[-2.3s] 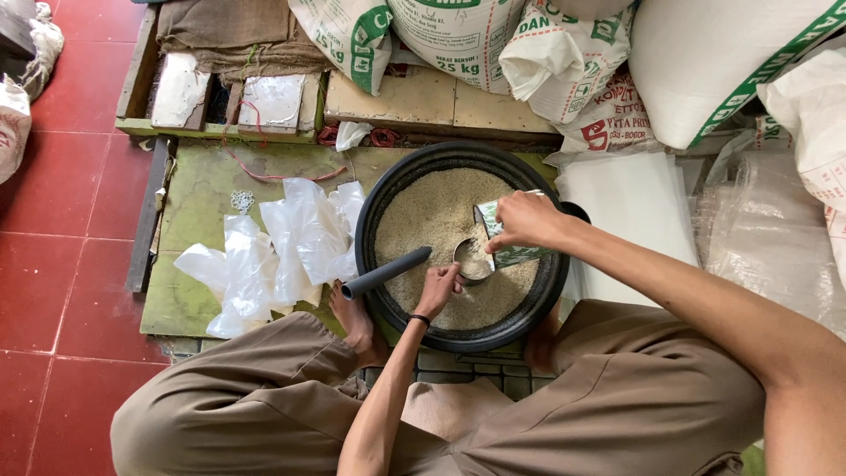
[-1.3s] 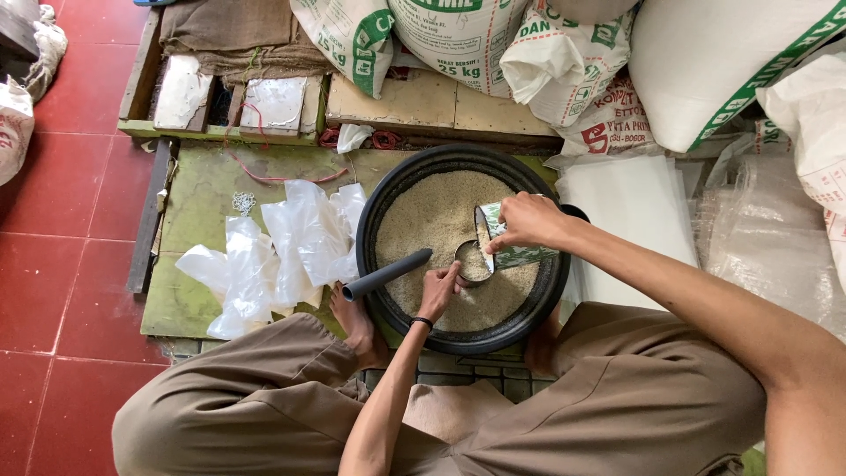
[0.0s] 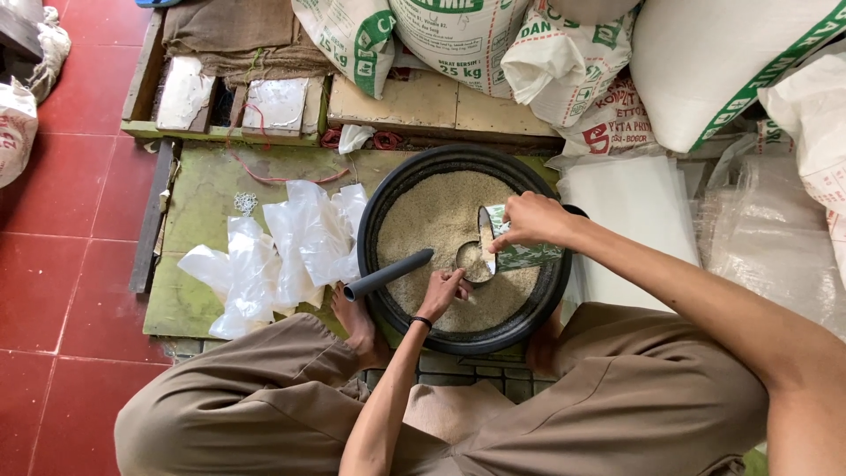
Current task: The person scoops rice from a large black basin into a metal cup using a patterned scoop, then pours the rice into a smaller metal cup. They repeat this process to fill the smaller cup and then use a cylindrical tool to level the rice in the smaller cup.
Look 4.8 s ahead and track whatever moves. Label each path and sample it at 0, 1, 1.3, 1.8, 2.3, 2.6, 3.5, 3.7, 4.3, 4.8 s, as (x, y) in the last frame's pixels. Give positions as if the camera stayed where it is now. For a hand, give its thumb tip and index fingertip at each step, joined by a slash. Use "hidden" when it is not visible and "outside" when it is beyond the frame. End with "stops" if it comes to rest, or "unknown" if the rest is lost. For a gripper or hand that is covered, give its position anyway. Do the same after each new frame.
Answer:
green and white patterned mug: (520, 237) (521, 239) (519, 238) (525, 238) (526, 242) (522, 243) (497, 232) (497, 234) (508, 236) (503, 231)
left hand: (468, 269)/(474, 291) (469, 272)/(473, 290) (467, 270)/(470, 289) (464, 269)/(469, 286) (450, 258)/(454, 273) (453, 258)/(454, 269) (444, 255)/(452, 261) (445, 256)/(454, 262) (448, 260)/(454, 269) (449, 258)/(451, 258)
right hand: (498, 255)/(514, 234) (499, 258)/(515, 242) (497, 256)/(515, 241) (502, 262)/(516, 239) (505, 264)/(517, 245) (500, 266)/(512, 249) (481, 272)/(493, 251) (479, 274)/(493, 254) (491, 272)/(504, 252) (488, 271)/(499, 254)

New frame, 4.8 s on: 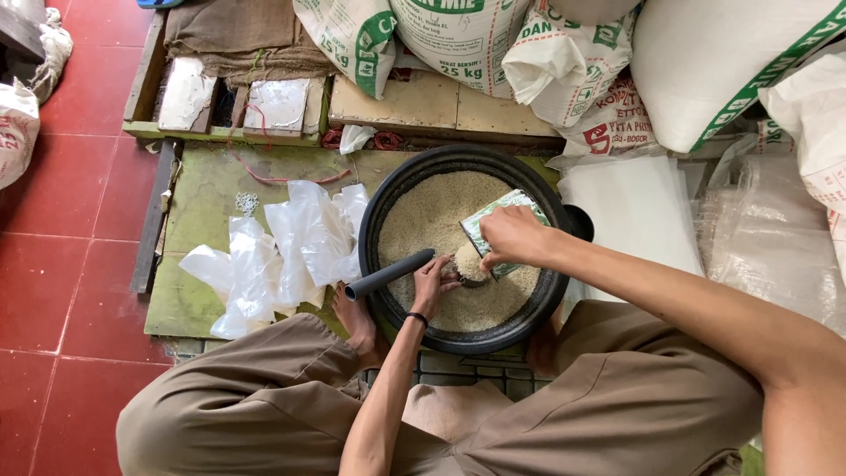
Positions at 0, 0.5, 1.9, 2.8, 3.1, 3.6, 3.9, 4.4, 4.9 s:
green and white patterned mug: (504, 230) (515, 235) (507, 231) (504, 222) (508, 218) (523, 207) (537, 220) (652, 230) (604, 286)
dark gray plastic pipe: (390, 272) (390, 272) (390, 272) (390, 272) (390, 272) (390, 273) (388, 272) (391, 267) (390, 254)
left hand: (450, 257)/(452, 258) (454, 260)/(454, 258) (458, 258)/(456, 250) (454, 256)/(455, 252) (454, 256)/(454, 253) (446, 248)/(446, 252) (431, 265)/(422, 252) (407, 257)/(407, 261) (408, 247)/(409, 250)
right hand: (488, 270)/(499, 253) (499, 275)/(509, 253) (508, 278)/(513, 261) (520, 258)/(534, 264) (527, 249)/(539, 259) (530, 254)/(548, 246) (535, 229)/(562, 240) (676, 246)/(665, 262) (638, 332)/(631, 341)

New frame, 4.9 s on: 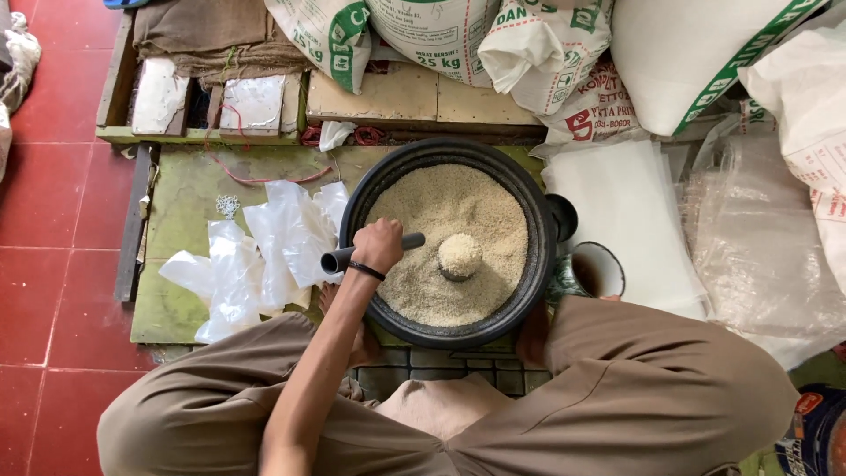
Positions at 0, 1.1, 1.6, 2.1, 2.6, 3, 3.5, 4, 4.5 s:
green and white patterned mug: (587, 275) (559, 290) stops
dark gray plastic pipe: (374, 251) (425, 235) (444, 229) (459, 226) (456, 230) (457, 233) stops
left hand: (393, 244)/(394, 246) (428, 247)/(431, 228) (442, 240)/(450, 219) (451, 237)/(454, 217) (445, 241)/(460, 220) (432, 252)/(458, 221) (437, 248)/(440, 223) (437, 257)/(441, 223) (440, 270)/(443, 225)
right hand: (627, 317)/(620, 326) (655, 343)/(646, 337) (572, 223)/(574, 214) (485, 237)/(479, 218) (493, 255)/(478, 221) (493, 265)/(473, 219) (493, 264)/(474, 216) (486, 270)/(478, 222) (485, 271)/(481, 228)

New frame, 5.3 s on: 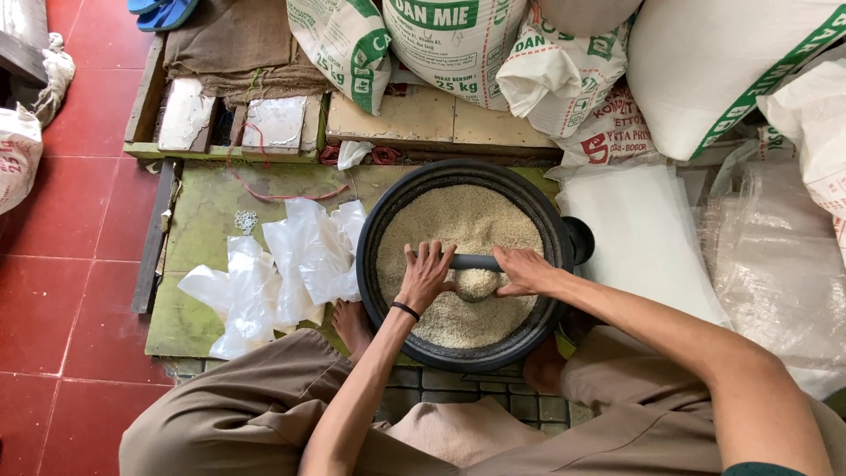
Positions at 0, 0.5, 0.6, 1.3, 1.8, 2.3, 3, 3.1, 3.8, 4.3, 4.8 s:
dark gray plastic pipe: (472, 262) (474, 265) (474, 265) (475, 269) (474, 271) (476, 272) (477, 275) (477, 275) (477, 280) stops
left hand: (454, 294)/(451, 249) (455, 294)/(447, 259) (455, 294)/(447, 259) (454, 290)/(445, 263) (452, 288)/(445, 265) (449, 289)/(443, 269) (452, 293)/(450, 269) (454, 292)/(449, 269) (459, 298)/(450, 273) (464, 300)/(451, 274) (456, 304)/(441, 281)
right hand: (498, 296)/(499, 261) (498, 295)/(503, 264) (499, 295)/(503, 266) (500, 291)/(503, 276) stops

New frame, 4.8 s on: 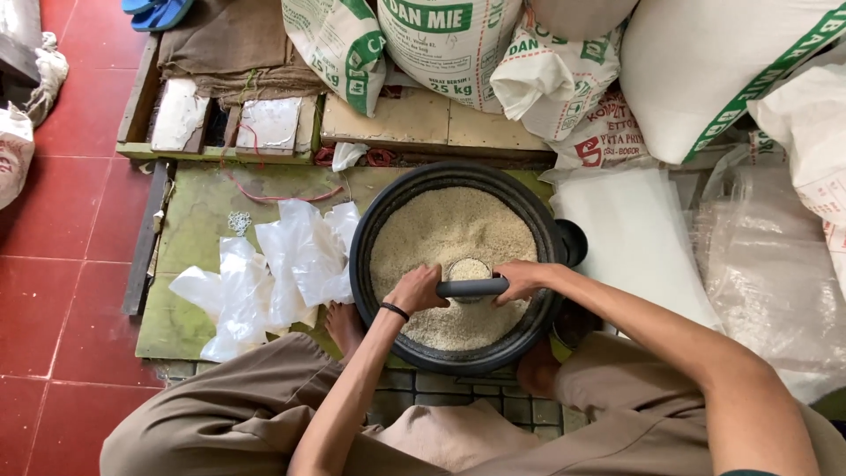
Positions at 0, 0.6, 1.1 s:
dark gray plastic pipe: (469, 287) (464, 264) (461, 259)
left hand: (450, 308)/(435, 284) (444, 272)/(428, 263) (446, 273)/(434, 256)
right hand: (492, 301)/(496, 281) (484, 271)/(501, 274) (464, 266)/(488, 266)

